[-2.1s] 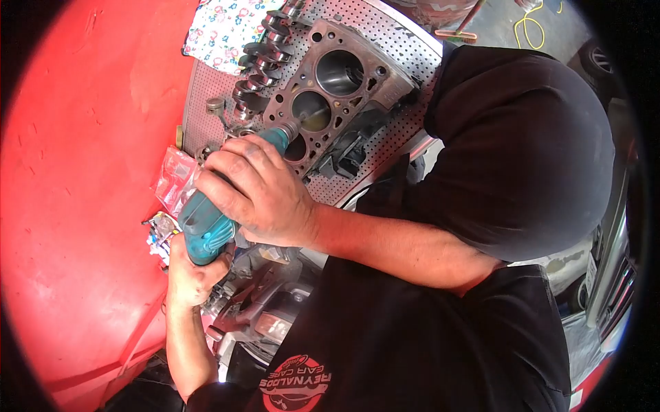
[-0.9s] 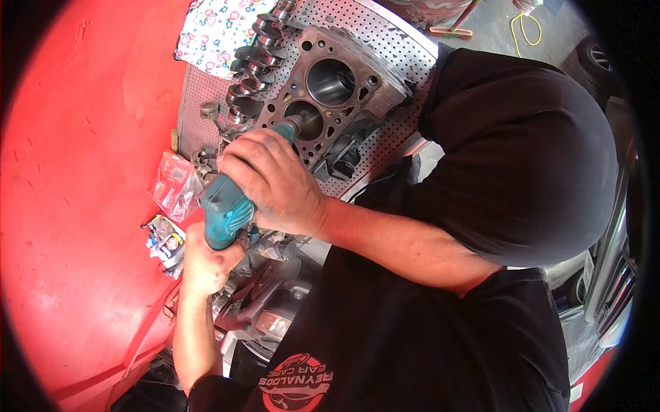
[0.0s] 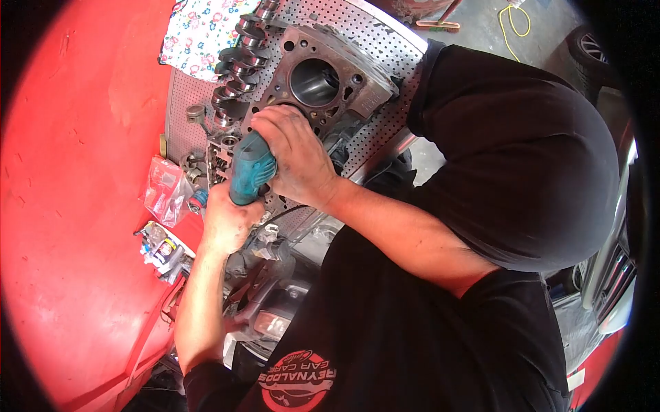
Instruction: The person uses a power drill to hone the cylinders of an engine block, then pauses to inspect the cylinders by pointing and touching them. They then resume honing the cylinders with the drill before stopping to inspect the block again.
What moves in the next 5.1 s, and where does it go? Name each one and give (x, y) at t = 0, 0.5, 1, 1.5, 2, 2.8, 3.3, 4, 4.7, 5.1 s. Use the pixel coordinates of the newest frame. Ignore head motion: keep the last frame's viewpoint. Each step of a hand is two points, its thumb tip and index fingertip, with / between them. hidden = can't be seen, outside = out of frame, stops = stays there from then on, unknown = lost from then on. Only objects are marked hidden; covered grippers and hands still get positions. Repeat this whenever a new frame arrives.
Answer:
teal power drill with honing attachment: (254, 163) (254, 156) (246, 166) (203, 236) (190, 240) (234, 174) (251, 155) (232, 272) (275, 308) (274, 300)
left hand: (258, 206)/(262, 195) (258, 200)/(260, 189) (254, 209)/(256, 200) (216, 277)/(216, 262) (207, 285)/(207, 268) (242, 216)/(246, 210) (257, 198)/(263, 190) (259, 316)/(248, 289) (258, 315)/(253, 286) (259, 310)/(262, 285)
right hand: (265, 166)/(254, 122) (267, 157)/(257, 114) (258, 167)/(247, 124) (207, 234)/(181, 217) (193, 241)/(166, 221) (246, 176)/(230, 137) (267, 160)/(254, 115) (236, 284)/(203, 290) (267, 311)/(251, 319) (291, 180)/(307, 132)

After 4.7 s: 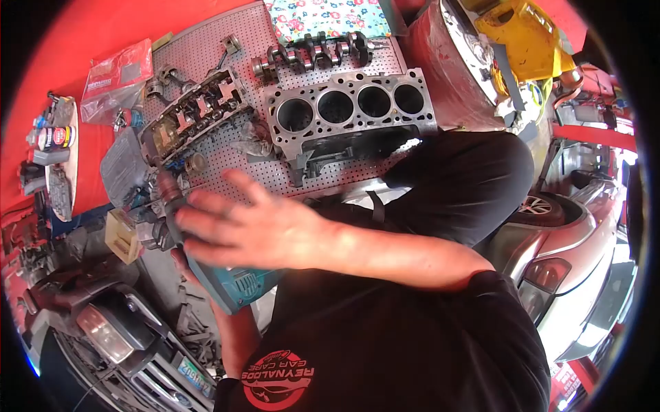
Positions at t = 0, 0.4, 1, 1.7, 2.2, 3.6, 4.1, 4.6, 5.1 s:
teal power drill with honing attachment: (214, 263) (204, 255) (208, 239) (215, 247) (211, 246) (250, 170) (451, 213) (510, 254) (505, 237)
left hand: (173, 263)/(204, 210) (167, 262)/(203, 224) (173, 247)/(212, 210) (185, 252)/(219, 218) (183, 249)/(217, 220) (231, 186)/(254, 158) (349, 112)/(346, 103) (362, 106)/(349, 95) (358, 108)/(363, 94)
right hand: (230, 245)/(201, 245) (345, 133)/(372, 118) (345, 128)/(369, 115) (342, 95)/(337, 71) (335, 84)/(331, 65) (255, 231)/(267, 143) (450, 229)/(450, 178) (512, 267)/(522, 223) (513, 248)/(516, 205)

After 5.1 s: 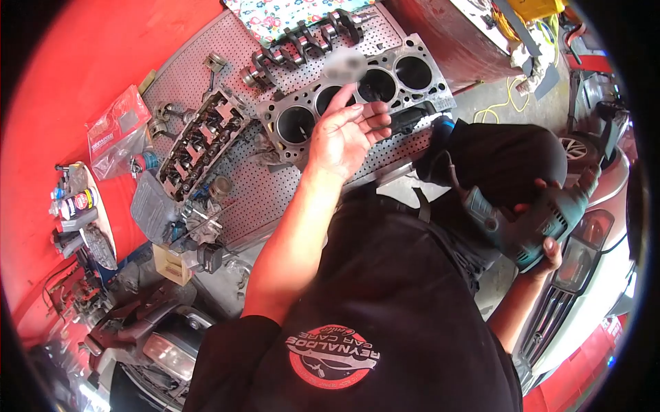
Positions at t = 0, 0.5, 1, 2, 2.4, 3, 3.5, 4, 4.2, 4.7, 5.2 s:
teal power drill with honing attachment: (543, 222) (541, 211) (539, 203) (543, 193) (542, 191) (548, 188) (543, 175) (534, 159) (536, 150) (539, 146) (541, 157)
left hand: (357, 106)/(359, 85) (325, 105)/(313, 50) (350, 106)/(348, 94) (353, 112)/(341, 95) (354, 116)/(349, 94) (403, 187)/(409, 164) (380, 165)/(347, 127) (358, 155)/(350, 157) (361, 116)/(348, 116) (393, 112)/(362, 114) (279, 87)/(265, 96)
right hand: (551, 241)/(552, 180) (554, 226)/(546, 162) (550, 217)/(542, 158) (555, 206)/(544, 149) (555, 204)/(546, 146) (561, 200)/(549, 143) (556, 187)/(537, 124) (548, 171)/(525, 108) (552, 162)/(528, 101) (556, 157)/(528, 98) (557, 171)/(531, 109)

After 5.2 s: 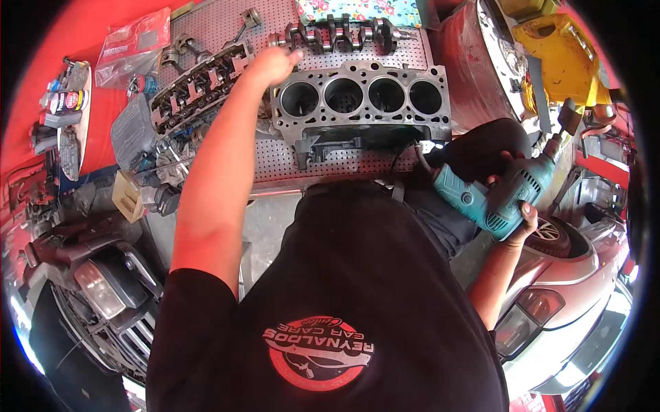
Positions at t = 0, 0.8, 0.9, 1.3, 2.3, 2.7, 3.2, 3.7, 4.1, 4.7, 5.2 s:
teal power drill with honing attachment: (515, 194) (515, 203) stops
left hand: (302, 57)/(286, 61) (302, 61)/(292, 71) (312, 67)/(297, 40) (351, 79)/(386, 45) (348, 73)/(389, 45) (335, 81)/(369, 43) (334, 71)/(351, 35) (319, 83)/(334, 87) (346, 124)/(349, 112) (371, 112)/(364, 99) (356, 88)/(356, 81)
right hand: (527, 206)/(518, 153) (524, 214)/(520, 165) (525, 215)/(521, 169) stops

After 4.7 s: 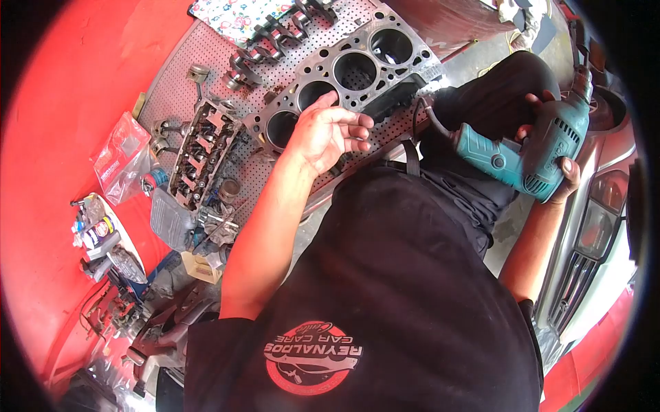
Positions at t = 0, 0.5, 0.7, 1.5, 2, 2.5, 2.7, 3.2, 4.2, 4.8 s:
teal power drill with honing attachment: (551, 144) (551, 146) (551, 146) (548, 147) (544, 150) (546, 158) (527, 143) (273, 198) (256, 115) (256, 114)
left hand: (350, 112)/(339, 93) (321, 97)/(318, 82) (316, 96)/(312, 86) (319, 125)/(315, 100) (280, 95)/(315, 77) (318, 116)/(333, 92) (399, 195)/(380, 89) (276, 274)/(263, 235) (234, 190)/(240, 174) (223, 191)/(231, 173)
right hand: (568, 161)/(542, 91) (566, 165)/(541, 94) (566, 165)/(543, 95) (566, 163)/(536, 88) (561, 176)/(522, 87) (564, 177)/(531, 105) (554, 142)/(502, 106) (270, 157)/(275, 174) (297, 67)/(252, 103) (301, 67)/(252, 103)

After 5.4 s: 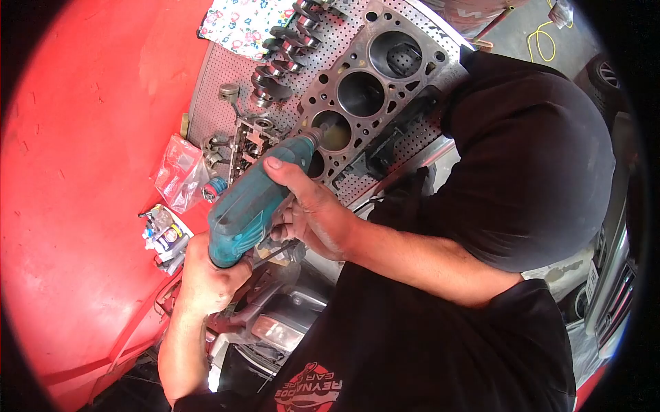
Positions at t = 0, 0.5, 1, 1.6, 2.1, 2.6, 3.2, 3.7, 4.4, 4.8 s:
right hand: (274, 159)/(247, 193) (275, 157)/(248, 191) (273, 163)/(249, 197) (281, 160)/(254, 191) (286, 156)/(259, 189) (281, 157)/(255, 190) (272, 166)/(250, 202) (275, 162)/(252, 199) (278, 167)/(256, 198) (282, 166)/(258, 204)

